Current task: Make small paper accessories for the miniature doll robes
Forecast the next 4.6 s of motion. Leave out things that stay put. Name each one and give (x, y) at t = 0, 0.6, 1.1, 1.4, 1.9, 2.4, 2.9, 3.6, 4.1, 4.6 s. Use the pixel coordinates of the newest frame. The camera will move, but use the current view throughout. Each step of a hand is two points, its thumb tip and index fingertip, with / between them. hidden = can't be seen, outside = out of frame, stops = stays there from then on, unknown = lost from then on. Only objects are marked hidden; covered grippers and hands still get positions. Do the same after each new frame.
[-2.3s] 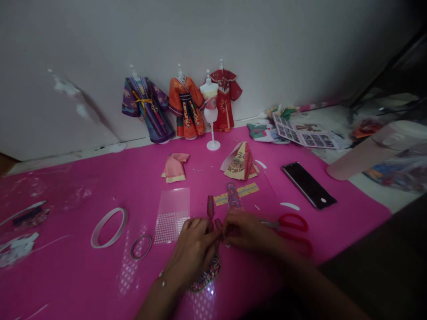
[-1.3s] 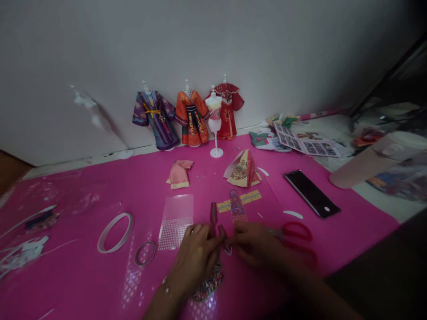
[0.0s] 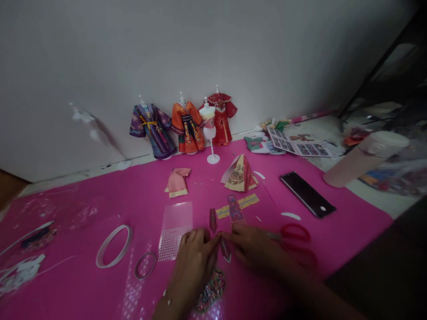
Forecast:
maroon paper strip with white pointed tip: (225, 248) (226, 240) (225, 236) stops
left hand: (215, 246)/(223, 236) (209, 241)/(215, 233) (213, 244)/(221, 232) (206, 238)/(212, 230) (209, 231)/(208, 218) (194, 232)/(197, 232) (203, 265)/(208, 270) (208, 293)/(214, 295) (204, 309)/(202, 282) (204, 306)/(203, 283)
right hand: (232, 245)/(223, 242) (231, 238)/(223, 233) (233, 237)/(226, 237) (236, 234)/(227, 232) (235, 233)/(229, 233) (230, 231)/(231, 228) (230, 246)/(227, 237) (229, 251)/(231, 247) (248, 246)/(245, 250) (294, 255)/(285, 249)

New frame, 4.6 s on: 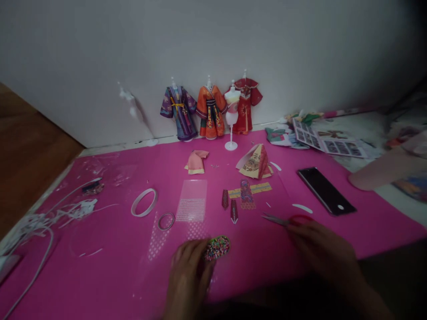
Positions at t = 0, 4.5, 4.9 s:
small roll of thin tape: (166, 221) outside outside

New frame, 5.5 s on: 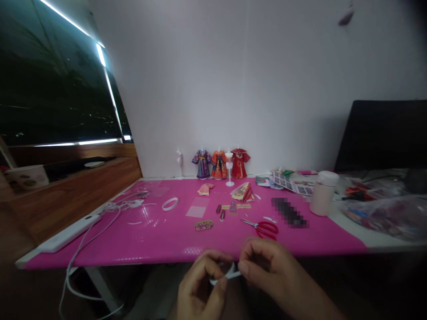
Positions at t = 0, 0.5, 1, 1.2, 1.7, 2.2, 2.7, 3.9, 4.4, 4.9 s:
red-handled scissors: (262, 228) (262, 228) (256, 226) (256, 213) (258, 264) (264, 267) (269, 270) (258, 299) (259, 303) (260, 309)
small roll of thin tape: (222, 273) (231, 261) (228, 263) (227, 267) (233, 286) (240, 289) (237, 285) (221, 268) stops
left hand: (226, 275)/(223, 289) (226, 262)/(223, 273) (223, 264)/(219, 276) (223, 272)/(218, 283) (230, 295)/(224, 308) (240, 301)/(234, 312) (240, 294)/(233, 308) (218, 280)/(214, 291) (219, 283)/(217, 294) (220, 282)/(216, 294)
right hand: (237, 268)/(243, 275) (268, 216)/(270, 211) (259, 226)/(261, 220) (259, 218)/(260, 211) (248, 287)/(247, 256) unknown

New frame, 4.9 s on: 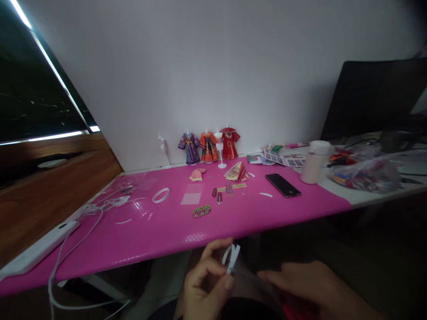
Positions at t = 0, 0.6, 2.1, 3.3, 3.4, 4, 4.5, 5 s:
right hand: outside/(263, 307) outside/(262, 318) outside outside outside outside stops

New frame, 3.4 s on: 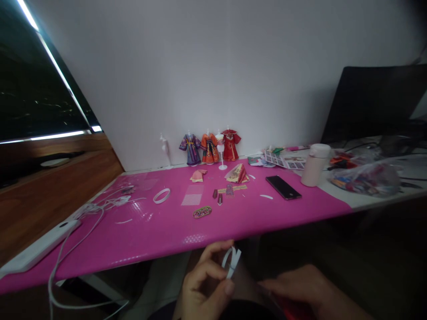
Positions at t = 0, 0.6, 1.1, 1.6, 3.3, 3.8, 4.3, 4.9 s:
red-handled scissors: (278, 300) (279, 300) (279, 300) (278, 299) hidden (267, 284) (265, 286) (265, 294)
small roll of thin tape: (230, 261) (231, 261) (231, 260) (230, 260) hidden (175, 215) (177, 216) (180, 213)
short white tape strip: hidden hidden hidden hidden hidden (232, 253) (230, 257) (225, 268)
left hand: (231, 281)/(228, 289) (231, 281)/(228, 289) (232, 278)/(228, 288) (231, 280)/(227, 291) (184, 209)/(181, 203) (181, 210)/(178, 203) (188, 214)/(186, 211) (220, 263)/(220, 273)

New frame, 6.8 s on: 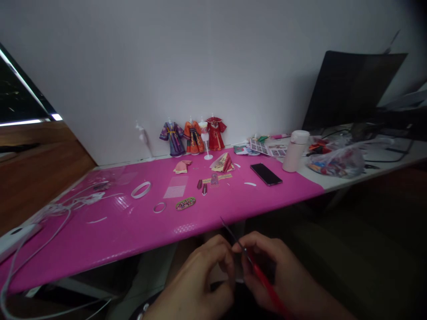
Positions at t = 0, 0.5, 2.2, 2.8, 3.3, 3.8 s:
red-handled scissors: (254, 265) (265, 247) hidden (240, 273) (259, 252) (260, 250)
short white tape strip: (232, 261) (237, 255) (213, 241) (202, 240) (235, 257) (239, 259)
right hand: (244, 281)/(233, 258) (244, 255)/(245, 233) unknown

